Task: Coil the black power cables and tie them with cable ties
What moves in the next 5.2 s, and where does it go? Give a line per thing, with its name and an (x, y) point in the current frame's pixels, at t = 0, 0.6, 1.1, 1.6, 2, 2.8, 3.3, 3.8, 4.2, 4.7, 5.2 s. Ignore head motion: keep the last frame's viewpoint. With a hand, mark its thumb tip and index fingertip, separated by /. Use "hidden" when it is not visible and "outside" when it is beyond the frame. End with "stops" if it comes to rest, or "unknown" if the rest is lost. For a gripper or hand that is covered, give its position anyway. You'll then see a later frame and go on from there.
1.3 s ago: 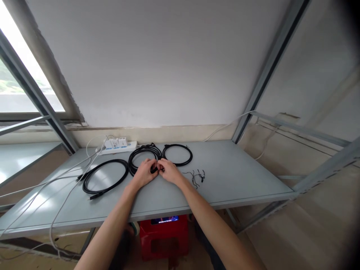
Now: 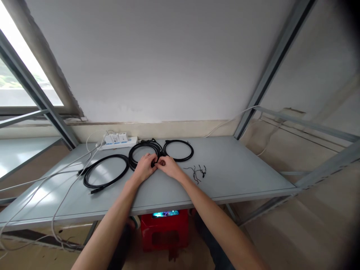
coiled black power cable: (146, 154) (146, 153) (145, 154) (145, 154) (144, 155) (145, 154) (144, 154) (144, 154) (144, 154) (143, 153) (137, 145)
black twist tie: hidden (158, 160) (158, 160) (161, 156) (165, 154) (194, 165) (215, 173) stops
left hand: (154, 166)/(155, 163) (156, 166)/(157, 162) (157, 163)/(157, 161) (155, 157)/(154, 154) (156, 159)/(155, 156) (156, 159)/(155, 156) (155, 159)/(155, 156) (155, 159)/(155, 156) (155, 160)/(154, 156) (155, 159)/(154, 156) (139, 149)/(139, 154)
right hand: (156, 165)/(157, 167) (158, 166)/(159, 166) (160, 162)/(160, 163) (163, 156)/(164, 157) (166, 152)/(166, 154) (197, 171)/(194, 170) (192, 182)/(188, 171) (210, 171)/(207, 160) (219, 169)/(221, 162) (203, 163)/(205, 153) (151, 158)/(146, 147)

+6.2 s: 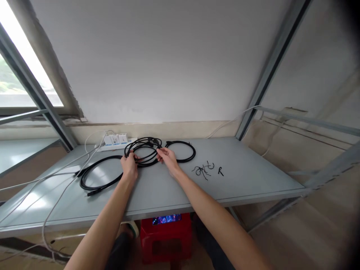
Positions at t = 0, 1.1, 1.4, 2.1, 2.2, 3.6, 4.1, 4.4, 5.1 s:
left hand: (135, 153)/(133, 150) (159, 158)/(157, 157) (158, 159)/(155, 160) stops
right hand: (156, 149)/(159, 153) (162, 149)/(163, 154) (163, 146)/(164, 153) (161, 151)/(165, 154) stops

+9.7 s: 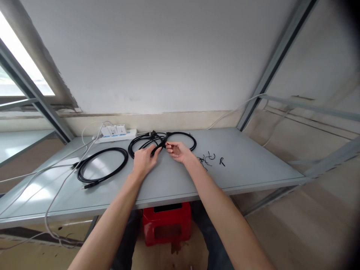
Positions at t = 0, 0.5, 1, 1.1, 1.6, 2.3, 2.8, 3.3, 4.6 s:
right hand: (166, 143)/(166, 144) (162, 143)/(161, 142) (162, 140)/(163, 145) (162, 141)/(164, 146) (163, 145)/(164, 145) (157, 145)/(159, 148) (164, 143)/(161, 142) (166, 142)/(163, 144) (157, 147)/(163, 145)

